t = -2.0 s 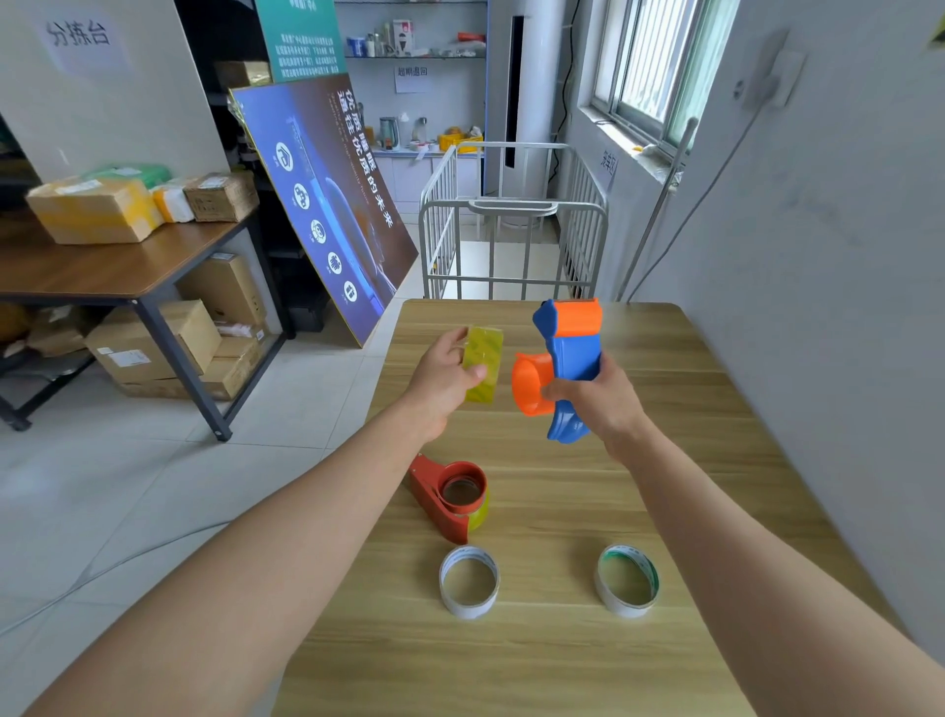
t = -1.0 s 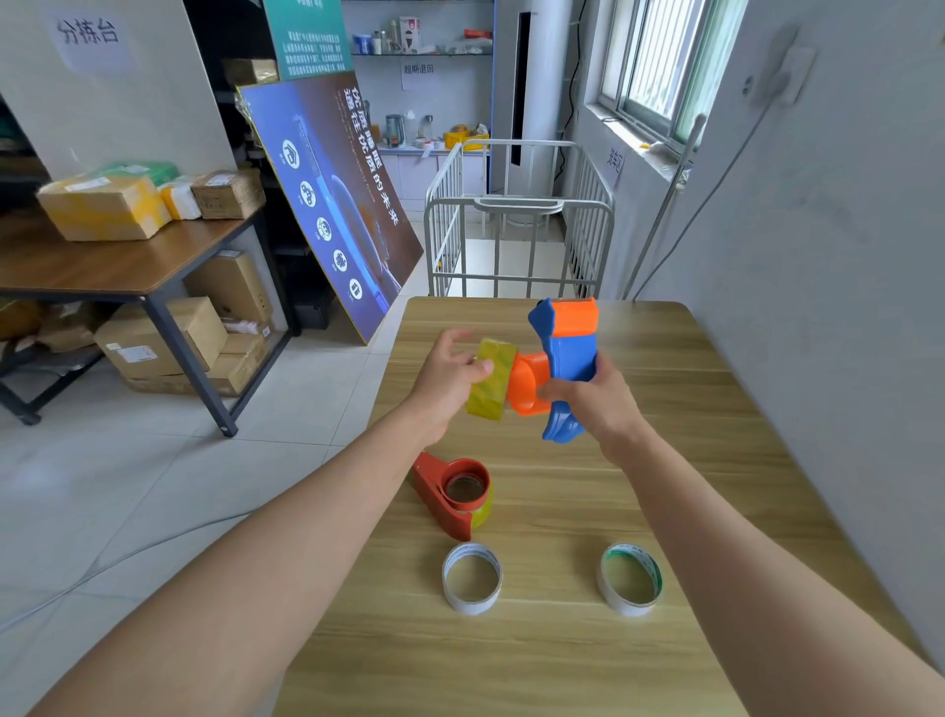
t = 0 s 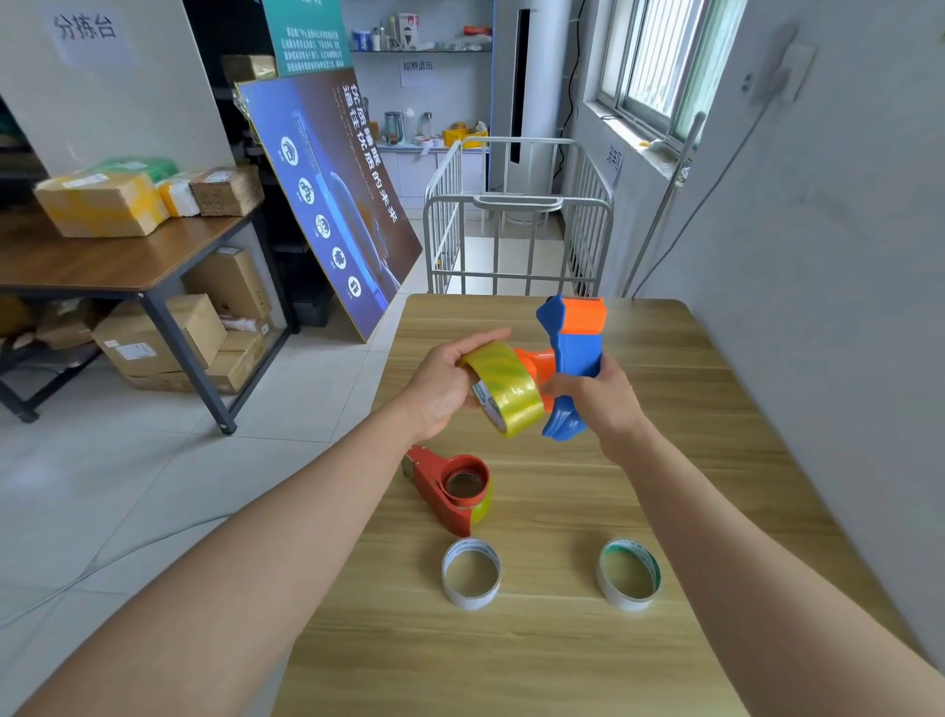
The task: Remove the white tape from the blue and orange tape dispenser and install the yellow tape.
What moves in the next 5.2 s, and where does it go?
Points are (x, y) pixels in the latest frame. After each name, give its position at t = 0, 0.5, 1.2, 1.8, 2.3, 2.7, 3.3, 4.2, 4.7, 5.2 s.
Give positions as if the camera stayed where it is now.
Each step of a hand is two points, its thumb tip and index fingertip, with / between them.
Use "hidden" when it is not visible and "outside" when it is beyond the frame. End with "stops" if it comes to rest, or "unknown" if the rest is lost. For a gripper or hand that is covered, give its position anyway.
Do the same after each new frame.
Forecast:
blue and orange tape dispenser: (573, 362) (573, 355) (594, 331) (579, 340) (567, 344) (570, 348) (580, 347) (581, 351) (538, 366) (516, 393)
yellow tape roll: (503, 387) (485, 347) (477, 356) (479, 370) (493, 368) (482, 380) (486, 370) (498, 373) (485, 408) (467, 434)
left hand: (481, 377)/(513, 334) (473, 347)/(478, 342) (481, 334)/(473, 352) (485, 357)/(486, 363) (493, 366)/(502, 355) (488, 381)/(491, 359) (485, 354)/(487, 357) (477, 368)/(490, 363) (468, 387)/(484, 385) (485, 399)/(460, 364)
right hand: (542, 388)/(559, 365) (540, 377)/(560, 356) (556, 350)/(588, 334) (544, 362)/(573, 343) (531, 366)/(556, 348) (537, 368)/(559, 349) (546, 367)/(571, 348) (550, 372)/(580, 352) (523, 401)/(543, 362) (503, 431)/(513, 397)

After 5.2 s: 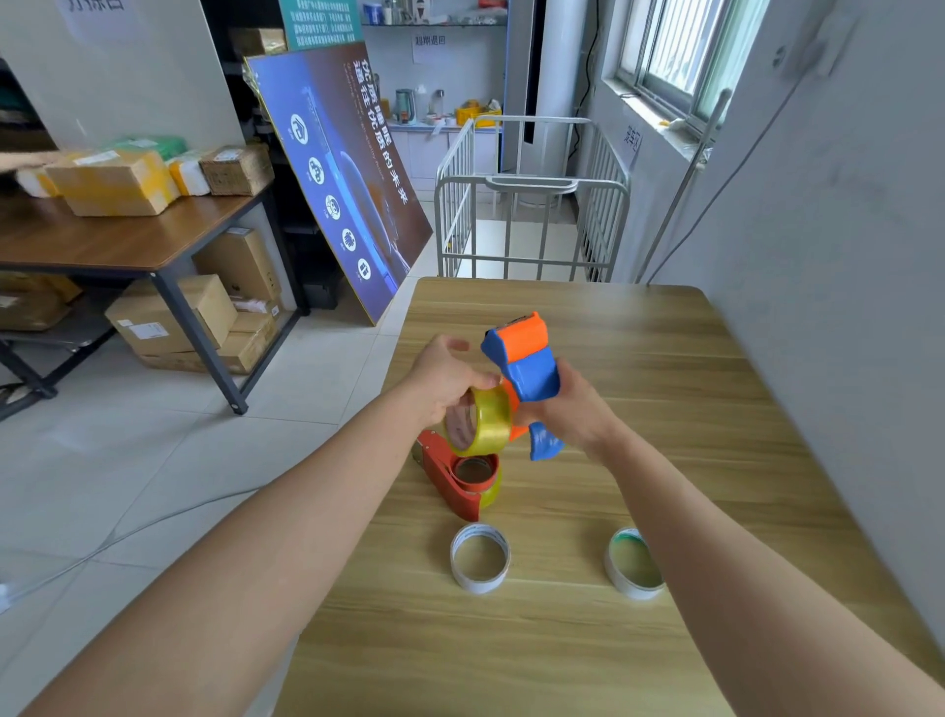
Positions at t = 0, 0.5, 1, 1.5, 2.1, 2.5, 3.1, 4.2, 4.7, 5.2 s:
blue and orange tape dispenser: (530, 380) (560, 370) (538, 350) (510, 385) (510, 387) (512, 385) (507, 393) (499, 399) stops
yellow tape roll: (478, 420) (503, 379) (495, 373) (512, 343) (509, 345) (511, 342) (513, 352) (503, 361) (501, 370) (507, 365)
left hand: (498, 385)/(473, 349) (514, 374)/(502, 382) (526, 334)/(506, 361) (501, 352)/(505, 334) (498, 358)/(497, 329) (514, 346)/(504, 315) (497, 362)/(500, 356) (491, 368)/(492, 355) (493, 366)/(493, 371) (493, 371)/(501, 358)
right hand: (516, 418)/(526, 384) (527, 388)/(537, 373) (503, 378)/(503, 361) (514, 434)/(503, 400) (509, 426)/(508, 390) (508, 427)/(506, 389) (506, 441)/(500, 400) (499, 447)/(497, 407) (500, 460)/(495, 421) (506, 455)/(498, 415)

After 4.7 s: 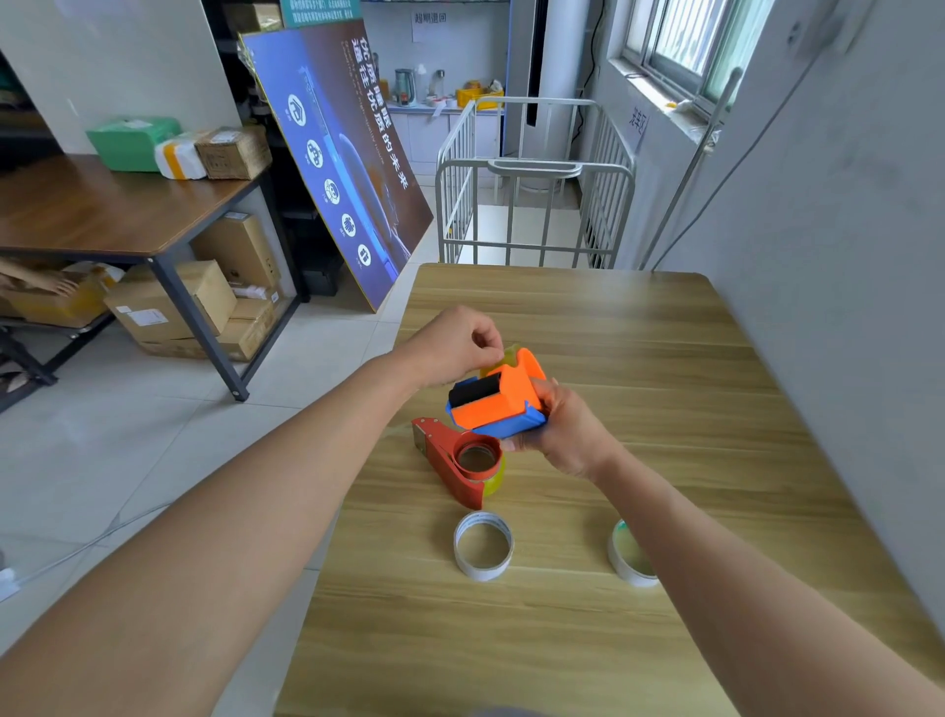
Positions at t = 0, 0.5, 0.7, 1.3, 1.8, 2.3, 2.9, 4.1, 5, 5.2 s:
blue and orange tape dispenser: (501, 398) (505, 394) (507, 395) (507, 401) (496, 409) (519, 385) (541, 414) (562, 436) (568, 420) (579, 427)
yellow tape roll: (506, 358) (513, 353) (517, 352) hidden hidden (490, 409) (542, 463) (603, 493) (602, 473) (610, 469)
left hand: (498, 355)/(499, 359) (498, 360)/(506, 346) (501, 364)/(504, 354) (501, 358)/(500, 367) (469, 370)/(492, 376) (496, 345)/(509, 349) (472, 361)/(479, 357) (522, 350)/(535, 357) (533, 420)/(534, 405) (533, 427)/(538, 422)
right hand: (505, 449)/(499, 410) (511, 445)/(503, 404) (511, 445)/(504, 403) (514, 452)/(506, 417) (503, 462)/(493, 431) (511, 431)/(498, 425) (530, 443)/(559, 476) (531, 442)/(554, 457) (555, 439)/(576, 435) (566, 449)/(582, 448)

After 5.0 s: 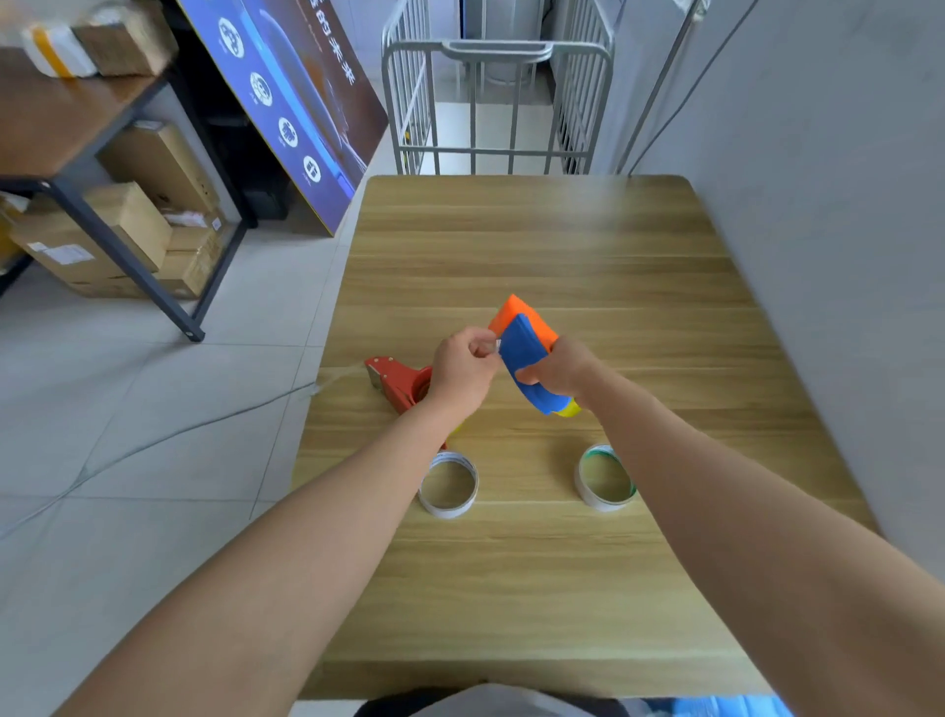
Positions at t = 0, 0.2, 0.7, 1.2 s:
blue and orange tape dispenser: (532, 352) (544, 358) (546, 374) (547, 376)
yellow tape roll: (567, 407) (577, 400) (596, 388) (596, 386)
left hand: (492, 355)/(493, 338) (493, 362)/(499, 355) (494, 408)/(489, 394) (495, 424)/(493, 417)
right hand: (517, 374)/(541, 368) (530, 383)/(547, 380) (553, 400)/(556, 384) (556, 409)/(559, 386)

